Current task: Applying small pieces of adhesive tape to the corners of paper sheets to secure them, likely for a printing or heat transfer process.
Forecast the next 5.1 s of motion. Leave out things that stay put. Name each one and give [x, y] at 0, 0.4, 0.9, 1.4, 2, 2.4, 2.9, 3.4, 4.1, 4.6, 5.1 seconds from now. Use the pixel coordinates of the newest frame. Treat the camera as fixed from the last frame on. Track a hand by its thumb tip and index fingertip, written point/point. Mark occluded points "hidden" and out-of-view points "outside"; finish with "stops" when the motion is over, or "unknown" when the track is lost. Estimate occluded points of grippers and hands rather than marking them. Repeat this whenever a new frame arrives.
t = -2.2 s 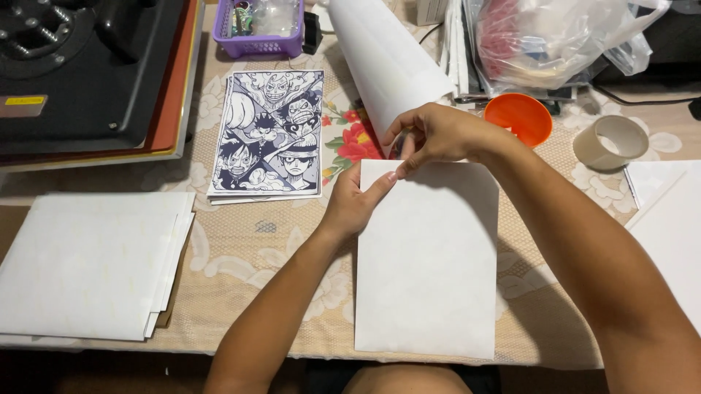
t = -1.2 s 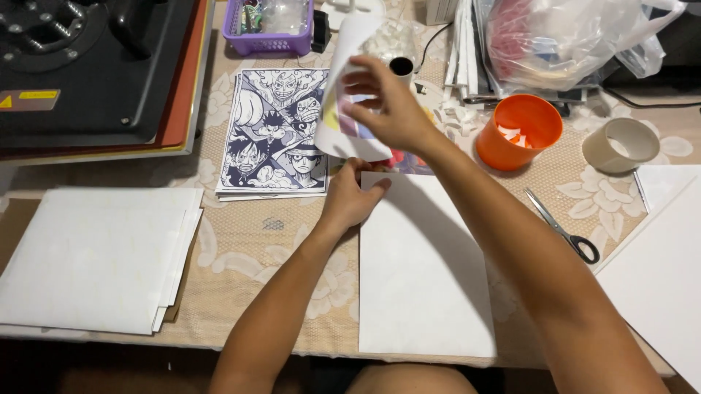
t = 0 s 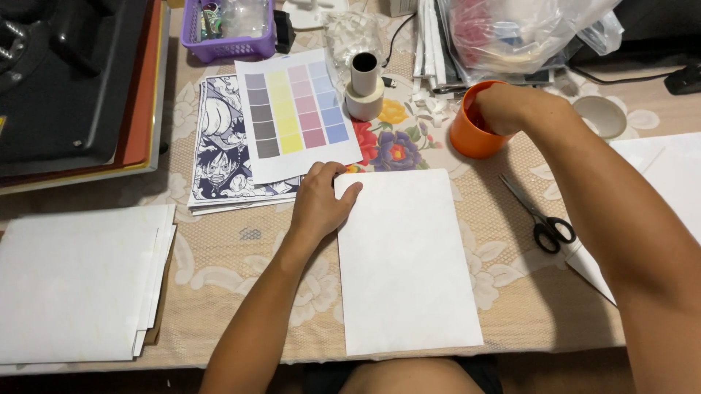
blank white paper sheet: [403, 260] [403, 260] [412, 263] [412, 263] [412, 263] [412, 263] [412, 263] [415, 264] [415, 261] [415, 264] [421, 262]
small piece of adhesive tape: hidden hidden [483, 103] [451, 164] [452, 168] [451, 166] [469, 169] [487, 151] [490, 151] [491, 151] [473, 162]
left hand: [356, 186]/[342, 171] [354, 185]/[342, 170] [413, 172]/[406, 155] [445, 159]/[448, 147] [446, 171]/[437, 141] [446, 169]/[433, 149] [419, 99]/[410, 92] [417, 210]/[409, 169] [412, 219]/[407, 164] [410, 221]/[405, 166] [421, 225]/[415, 171]
right hand: [492, 131]/[488, 124] [488, 119]/[489, 115] [493, 107]/[496, 108] [468, 156]/[460, 157] [456, 173]/[457, 163] [459, 165]/[460, 158] [487, 160]/[475, 169] [497, 151]/[473, 164] [498, 151]/[470, 164] [502, 150]/[471, 163] [484, 160]/[453, 173]

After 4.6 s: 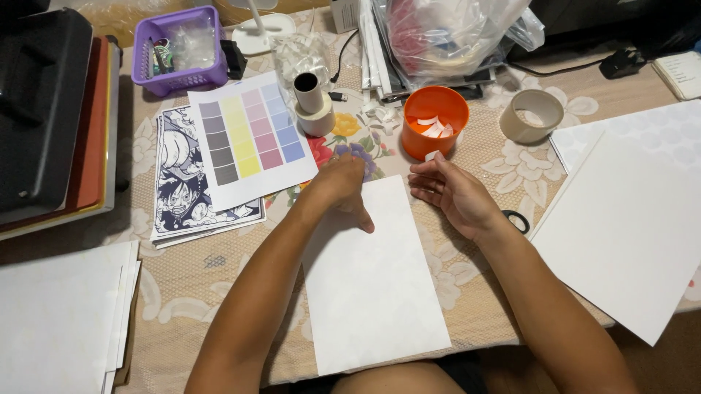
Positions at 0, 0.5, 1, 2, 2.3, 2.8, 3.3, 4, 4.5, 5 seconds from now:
blank white paper sheet: [371, 275] [372, 274] [367, 276] [362, 277] [363, 276] [363, 277] [361, 278] [360, 278] [364, 276] [336, 221]
small piece of adhesive tape: [432, 156] [418, 168] [398, 146] [375, 170] [375, 170] [376, 166] [371, 169] [370, 170] [371, 170] hidden
left hand: [365, 233]/[357, 178] [372, 236]/[363, 183] [370, 205]/[366, 184] [370, 208]/[367, 184] [369, 207]/[367, 184] [369, 208]/[366, 187] [369, 207]/[366, 187] [368, 207]/[366, 184] [367, 203]/[363, 181] [306, 165]/[306, 150]
right hand: [440, 155]/[415, 170] [426, 165]/[402, 181] [401, 145]/[400, 136] [380, 165]/[378, 167] [379, 167]/[379, 171] [384, 154]/[380, 159] [386, 185]/[372, 163] [384, 178]/[372, 168] [377, 181]/[374, 167] [460, 193]/[440, 185]

